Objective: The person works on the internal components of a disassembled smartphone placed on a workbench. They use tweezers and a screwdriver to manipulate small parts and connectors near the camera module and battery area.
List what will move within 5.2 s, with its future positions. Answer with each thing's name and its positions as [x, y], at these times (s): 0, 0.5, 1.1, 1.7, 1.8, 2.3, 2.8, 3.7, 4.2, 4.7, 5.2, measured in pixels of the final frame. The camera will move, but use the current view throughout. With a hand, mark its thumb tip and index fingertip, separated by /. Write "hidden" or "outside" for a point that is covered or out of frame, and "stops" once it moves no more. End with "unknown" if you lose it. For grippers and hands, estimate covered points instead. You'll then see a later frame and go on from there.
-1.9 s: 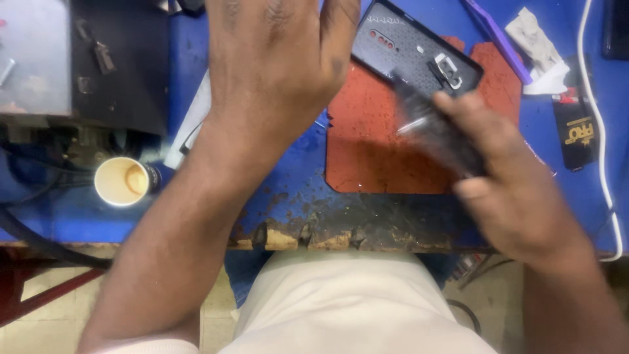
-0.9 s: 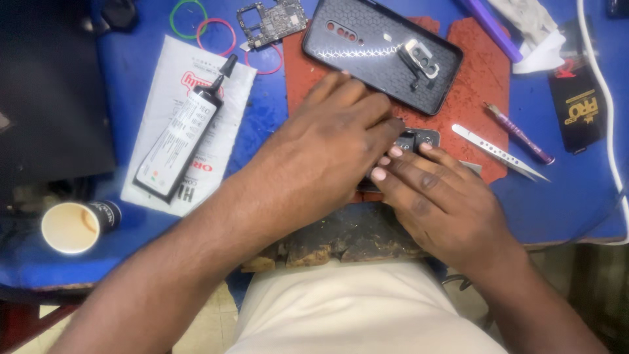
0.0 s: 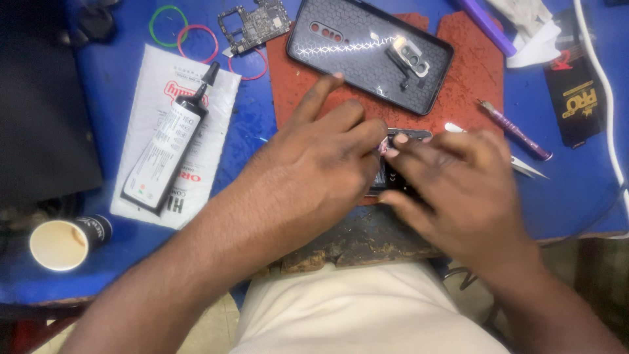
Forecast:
opened smartphone with exposed battery: [385, 167] [377, 171] [349, 179] stops
metal-framed camera lens cover: [410, 56] [410, 60] [394, 77] [373, 100] [378, 88] [326, 60] [290, 32] [301, 29] [292, 31] [291, 27] [342, 82]
left hand: [362, 175]/[357, 167] [357, 159]/[361, 157] [314, 75]/[322, 65] [352, 101]/[373, 64] [350, 100]/[367, 50] [312, 61]/[313, 34] [256, 43]/[246, 38] [261, 57]/[261, 48] [256, 50]/[251, 48] [284, 66]/[274, 18] [326, 109]/[343, 41]
right hand: [385, 191]/[399, 149] [423, 82]/[423, 47] [413, 73]/[407, 41] [396, 75]/[424, 73] [397, 65]/[420, 59] [411, 81]/[411, 59] [470, 76]/[469, 58] [457, 89]/[460, 79] [448, 90]/[451, 79] [440, 94]/[444, 78] [407, 102]/[413, 88]

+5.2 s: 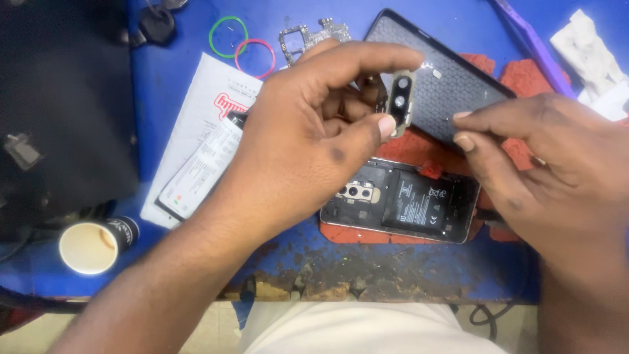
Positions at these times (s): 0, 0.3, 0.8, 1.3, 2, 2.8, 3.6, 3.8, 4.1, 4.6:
metal-framed camera lens cover: [400, 101] [414, 115] [405, 126] [407, 125] [364, 161] [335, 178] [337, 179] stops
left hand: [383, 127]/[414, 64] [406, 122]/[417, 84] [396, 109]/[392, 109] [397, 97]/[389, 108] [255, 45]/[259, 95] [276, 229]/[283, 210] [306, 237]/[314, 206] stops
right hand: [462, 128]/[471, 116] [433, 141]/[459, 121] [410, 148]/[435, 131] [415, 146]/[437, 132] [388, 168]/[396, 161] [353, 190]/[363, 179] [355, 187]/[366, 183] [356, 188]/[367, 183] [360, 188]/[369, 182] [360, 188]/[372, 183]

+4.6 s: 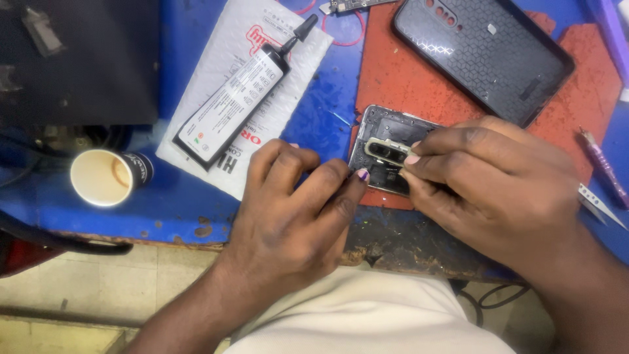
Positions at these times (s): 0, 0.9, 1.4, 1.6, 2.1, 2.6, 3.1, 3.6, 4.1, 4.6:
metal-framed camera lens cover: [388, 152] [392, 152] [391, 153] [390, 153] [389, 151] [392, 152] [397, 148] [396, 142] [396, 143] [406, 154]
left hand: [340, 212]/[357, 176] [334, 213]/[350, 184] [340, 212]/[356, 182] [342, 215]/[360, 178] [342, 216]/[361, 175] [342, 208]/[362, 176] [353, 195]/[373, 150] [352, 195]/[376, 151] [357, 192]/[377, 154] [359, 203]/[384, 161]
right hand: [407, 166]/[424, 162] [409, 168]/[429, 163] [408, 169]/[427, 165] [408, 170]/[427, 165] [408, 167]/[426, 163] [421, 173]/[428, 158] [421, 179]/[412, 151] [419, 189]/[413, 153] [505, 129]/[518, 99] [582, 107]/[588, 88]

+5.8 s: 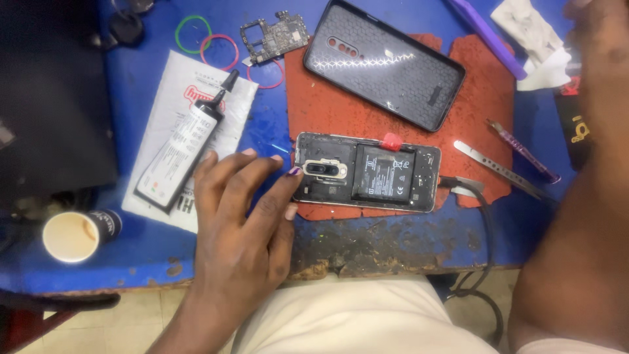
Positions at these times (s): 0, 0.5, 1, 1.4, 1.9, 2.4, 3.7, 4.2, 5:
left hand: [287, 207]/[293, 178] [255, 109]/[273, 83] [298, 42]/[293, 30] [326, 68]/[330, 43] [342, 87]/[347, 61] [373, 121]/[367, 101] [288, 34]/[290, 67] [286, 41]/[293, 71] [286, 43]/[299, 73]
right hand: [588, 17]/[565, 23] [417, 54]/[410, 42] [406, 62]/[403, 56] [431, 62]/[439, 64] [426, 92]/[422, 85] [412, 94]/[411, 91] [326, 196]/[310, 182] [332, 183]/[314, 172] [323, 201]/[305, 183]

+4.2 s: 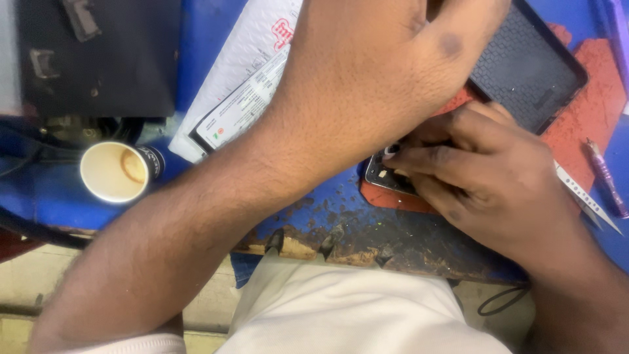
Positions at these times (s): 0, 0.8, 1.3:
right hand: [413, 172]/[401, 156] [398, 188]/[390, 165] [400, 183]/[397, 161]

